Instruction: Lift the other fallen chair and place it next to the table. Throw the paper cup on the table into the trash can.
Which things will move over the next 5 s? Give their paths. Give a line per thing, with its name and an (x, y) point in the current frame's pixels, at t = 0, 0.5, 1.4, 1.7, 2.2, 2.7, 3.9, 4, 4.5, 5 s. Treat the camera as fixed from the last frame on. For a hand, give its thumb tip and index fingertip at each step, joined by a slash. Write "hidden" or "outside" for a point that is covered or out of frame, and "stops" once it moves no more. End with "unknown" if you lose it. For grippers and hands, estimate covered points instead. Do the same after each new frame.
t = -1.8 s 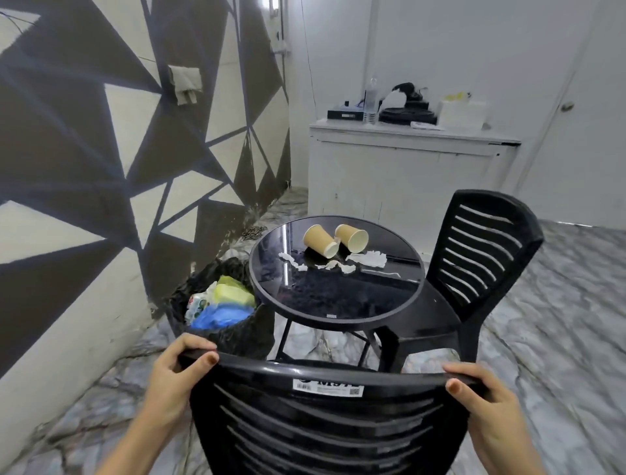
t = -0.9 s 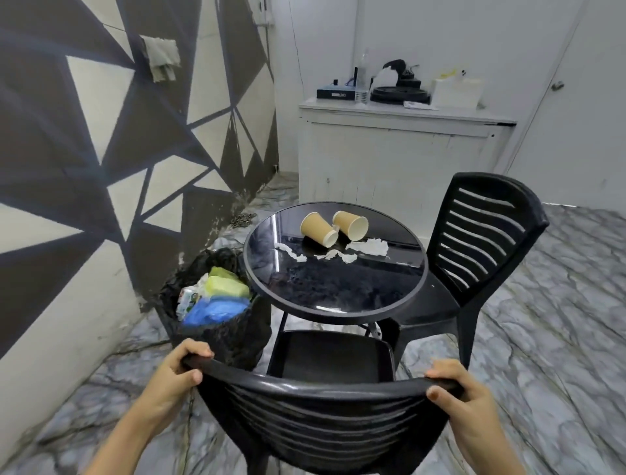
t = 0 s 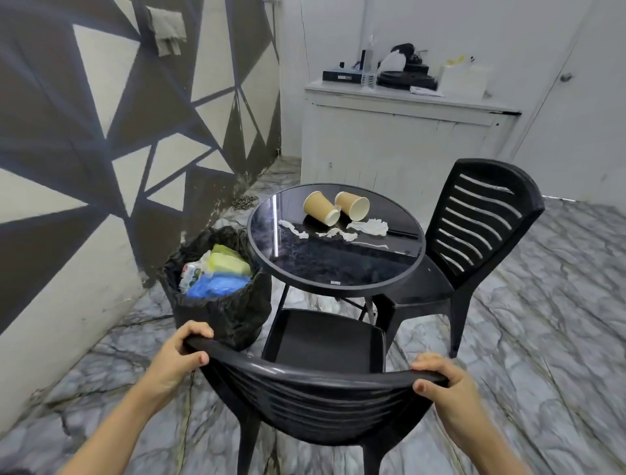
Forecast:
black plastic chair: (318, 392) (321, 399) (319, 408) (310, 409) (308, 408) (308, 404) (256, 335) (256, 335) (256, 335) hidden
left hand: (208, 362)/(209, 341) (226, 366)/(217, 352) (229, 400)/(218, 367) (197, 397)/(195, 365) (202, 399)/(195, 366) (198, 377)/(202, 354) (62, 357)/(38, 189) outside unknown
right hand: (411, 391)/(408, 373) (424, 412)/(421, 394) (445, 430)/(442, 410) (412, 435)/(414, 414) (411, 433)/(411, 410) (411, 433)/(409, 410) (286, 340)/(358, 185) (226, 319)/(328, 152) outside outside

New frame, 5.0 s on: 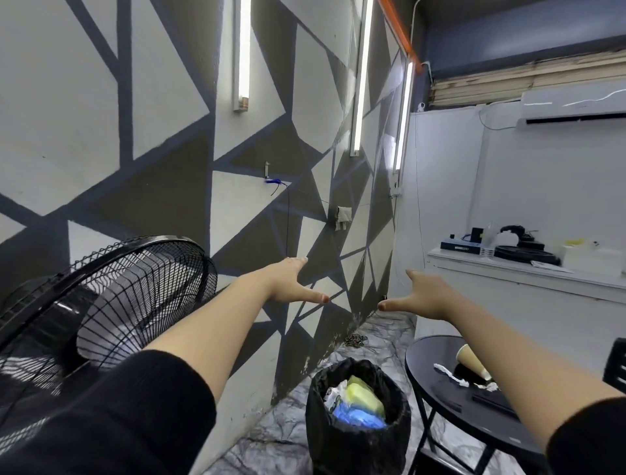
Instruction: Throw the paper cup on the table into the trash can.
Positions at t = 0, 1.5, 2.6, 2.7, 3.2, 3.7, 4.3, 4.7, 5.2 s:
brown paper cup: (472, 360) (472, 360) (472, 360) (472, 360) (472, 360) (475, 359) (469, 347) (442, 318) (377, 316)
brown paper cup: (503, 363) (503, 363) (503, 363) (503, 363) (503, 363) (500, 359) (500, 349) (467, 315) (397, 309)
left hand: (328, 296)/(307, 255) (385, 246)/(382, 228) (472, 297)/(478, 284) (477, 306)/(484, 294) (482, 343)/(491, 336) (477, 358)/(492, 354) (471, 346)/(479, 345) (445, 321)/(449, 316) (380, 320)/(380, 315)
right hand: (375, 304)/(406, 277) (400, 250)/(425, 235) (490, 304)/(518, 298) (493, 312)/(520, 306) (496, 344)/(521, 338) (493, 361)/(511, 351) (495, 353)/(512, 344) (465, 323)/(478, 311) (395, 319)/(404, 308)

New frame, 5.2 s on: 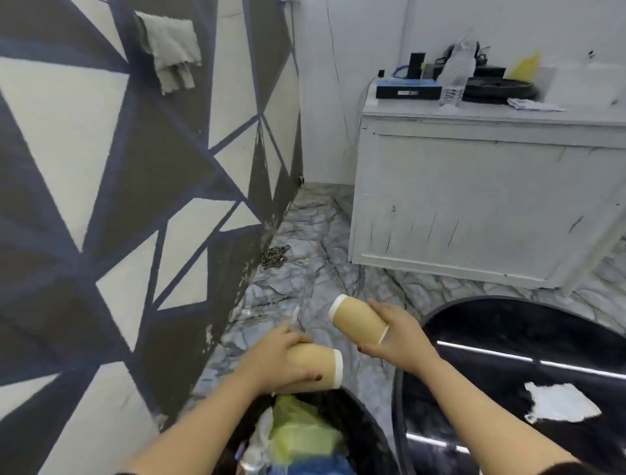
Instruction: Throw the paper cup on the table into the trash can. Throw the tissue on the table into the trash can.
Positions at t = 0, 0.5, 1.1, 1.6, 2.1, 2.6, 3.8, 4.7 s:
brown paper cup: (309, 368) (274, 440) (286, 474) outside stops
brown paper cup: (358, 321) (324, 423) (336, 461) (337, 470) stops
small white tissue piece: (561, 404) (561, 404) (561, 404) (561, 404) (561, 404) (561, 404) (575, 407) (549, 326)
left hand: (320, 374)/(315, 339) (283, 447)/(276, 415) (299, 464)/(278, 426) (299, 401)/(281, 369) (441, 341)/(419, 300) (612, 394)/(585, 336) (586, 418)/(584, 389) (534, 331)/(533, 310)
right hand: (357, 347)/(368, 296) (316, 449)/(340, 405) (321, 470)/(356, 430) (315, 415)/(342, 375) (497, 350)/(544, 316) outside outside outside

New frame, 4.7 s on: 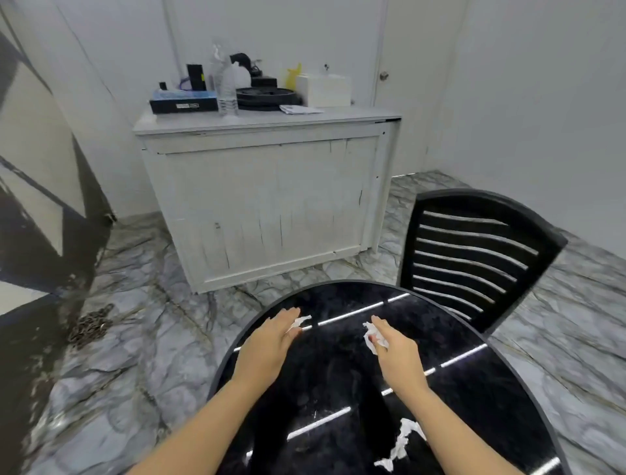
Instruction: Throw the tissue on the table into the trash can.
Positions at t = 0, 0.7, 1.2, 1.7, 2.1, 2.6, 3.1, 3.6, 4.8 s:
small white tissue piece: (298, 322) outside outside outside outside stops
wide white tissue piece: (374, 336) outside outside outside outside stops
twisted white tissue scrap: (402, 442) (402, 442) (402, 442) (402, 442) (402, 442) (402, 442) (402, 442) (391, 432) outside
left hand: (298, 327)/(298, 305) outside outside outside outside (317, 441)/(276, 383) outside/(311, 429) outside/(323, 455) outside
right hand: (374, 338)/(368, 319) outside outside outside outside (356, 422)/(380, 364) (395, 450)/(439, 402) (374, 450)/(407, 408) outside

